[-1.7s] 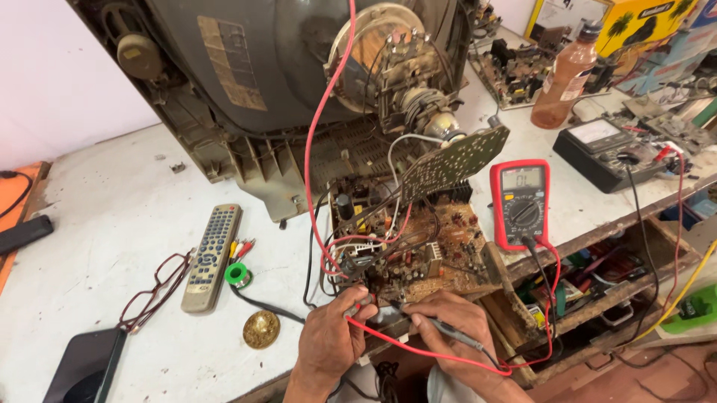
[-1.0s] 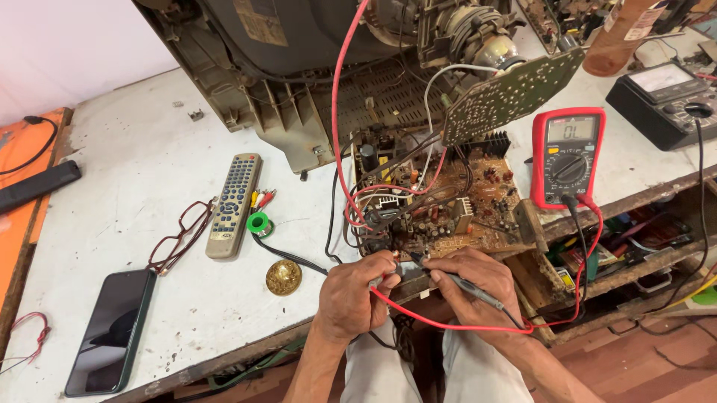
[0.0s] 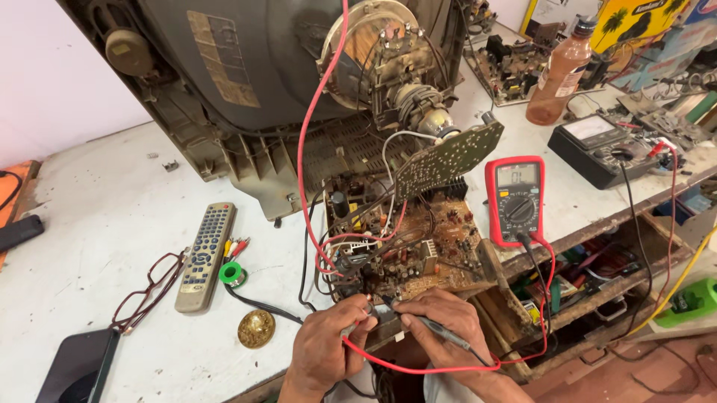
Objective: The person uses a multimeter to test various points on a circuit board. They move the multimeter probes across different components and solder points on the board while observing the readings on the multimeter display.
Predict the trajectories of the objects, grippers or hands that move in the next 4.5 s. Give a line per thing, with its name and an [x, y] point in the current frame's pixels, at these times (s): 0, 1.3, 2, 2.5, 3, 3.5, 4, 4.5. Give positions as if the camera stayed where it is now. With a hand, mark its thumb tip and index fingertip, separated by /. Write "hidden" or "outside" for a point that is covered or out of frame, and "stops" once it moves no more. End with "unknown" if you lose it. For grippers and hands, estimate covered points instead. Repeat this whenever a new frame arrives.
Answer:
grey multimeter probe with red tip and lead: [355, 322] [365, 330] stops
grey multimeter probe with black tip and lead: [432, 326] [468, 321] [459, 316] [464, 309] [459, 315] stops
left hand: [372, 319]/[357, 311] [379, 327]/[367, 315] [372, 329]/[366, 316] [365, 334]/[366, 319] [370, 329]/[365, 317] stops
right hand: [404, 319]/[399, 305] [449, 296]/[450, 294] [434, 290]/[434, 284] [439, 286]/[441, 283] stops

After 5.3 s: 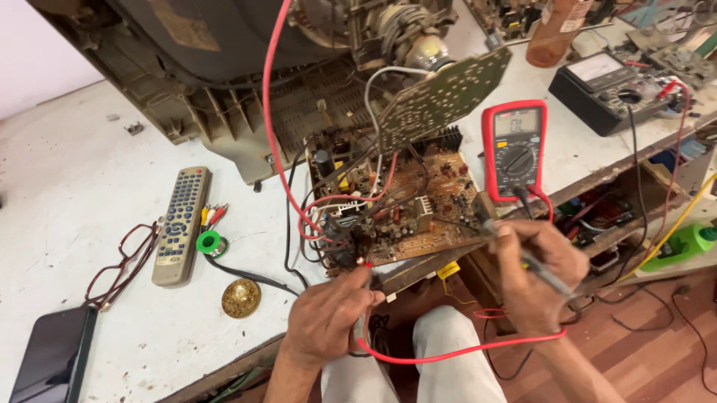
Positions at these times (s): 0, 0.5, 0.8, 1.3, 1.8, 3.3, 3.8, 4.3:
grey multimeter probe with red tip and lead: [363, 307] [420, 271] [426, 274] [428, 277] [428, 278] [430, 282] [433, 277] [438, 267]
grey multimeter probe with black tip and lead: [530, 262] [504, 286] [510, 301] [516, 295] [515, 299] [517, 286] [518, 297] [490, 282]
left hand: [382, 300]/[368, 291] [433, 270]/[429, 256] [434, 272]/[433, 261] [428, 274]/[434, 262] [432, 272]/[434, 263] [433, 276]/[436, 265] [434, 278]/[437, 263] [440, 272]/[441, 258]
right hand: [513, 226]/[508, 225] [486, 260]/[495, 251] [489, 272]/[493, 266] [496, 264]/[499, 257] [496, 266]/[498, 265] [495, 257]/[497, 250] [494, 264]/[497, 260] [472, 263]/[475, 248]

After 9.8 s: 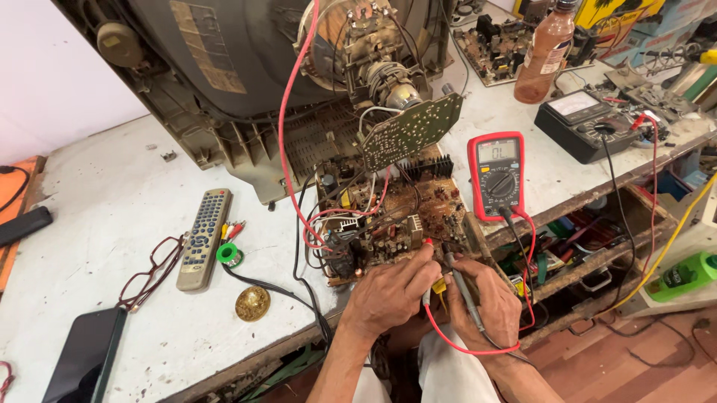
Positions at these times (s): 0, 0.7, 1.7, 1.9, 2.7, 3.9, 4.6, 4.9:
grey multimeter probe with red tip and lead: [427, 279] [423, 284] [431, 291] [425, 296] [377, 300] stops
grey multimeter probe with black tip and lead: [463, 288] [468, 291] [466, 287] [465, 290] [406, 292] [403, 292] [408, 297] [400, 298]
left hand: [425, 278]/[429, 266] [427, 283]/[428, 270] [431, 289]/[432, 279] [427, 295]/[427, 286] [383, 294]/[374, 285] stops
right hand: [448, 279]/[459, 262] [456, 280]/[466, 266] [453, 278]/[467, 263] [449, 279]/[463, 263] [391, 280]/[390, 265] [389, 282]/[387, 264] [392, 282]/[389, 270] [389, 287]/[385, 271]

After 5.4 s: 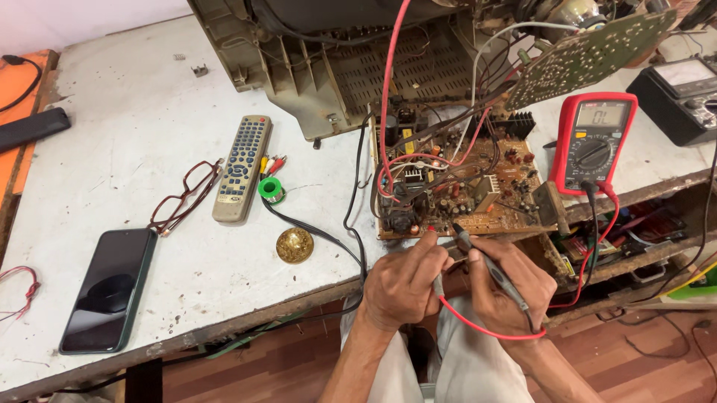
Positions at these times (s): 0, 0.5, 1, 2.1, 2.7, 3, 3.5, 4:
grey multimeter probe with red tip and lead: [437, 269] [429, 257] [420, 247] [421, 242] [417, 243] [403, 248] stops
grey multimeter probe with black tip and lead: [491, 268] [498, 266] [510, 270] [510, 263] [519, 264] [516, 272] [509, 277] [517, 275]
left hand: [447, 264]/[437, 251] [444, 251]/[434, 239] [440, 245]/[428, 233] [437, 240]/[428, 231] [433, 241]/[424, 232] [419, 242]/[412, 237] stops
right hand: [476, 248]/[477, 237] [484, 247]/[483, 238] [495, 250]/[489, 241] [492, 247]/[487, 237] [506, 245]/[494, 238] [504, 252]/[493, 245] [495, 257]/[486, 251] [504, 255]/[497, 248]

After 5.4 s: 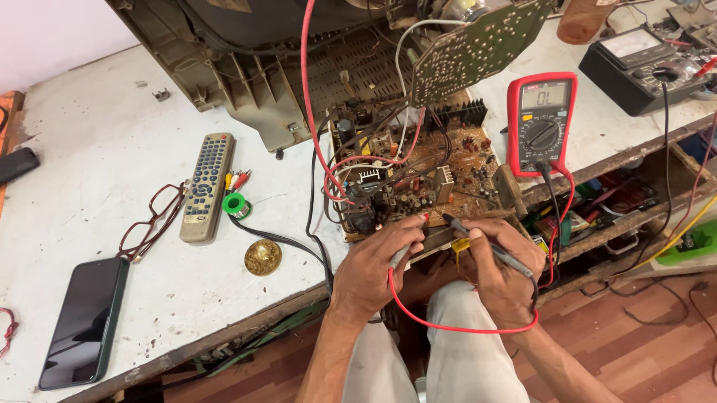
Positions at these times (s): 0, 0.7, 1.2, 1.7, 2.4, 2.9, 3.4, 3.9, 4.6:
grey multimeter probe with red tip and lead: [404, 246] [406, 246] [405, 246] [407, 246] [402, 220] [430, 180] [429, 173] [424, 175] [408, 219]
grey multimeter probe with black tip and lead: [492, 249] [488, 250] [487, 248] [488, 247] [485, 247] [488, 244] [488, 242] [486, 241] [477, 246]
left hand: [419, 247]/[415, 234] [421, 248]/[417, 233] [421, 247]/[419, 233] [419, 249]/[420, 233] [412, 220]/[416, 206] [425, 191]/[429, 163] [420, 183]/[431, 158] [427, 184]/[427, 168] [418, 218]/[417, 213]

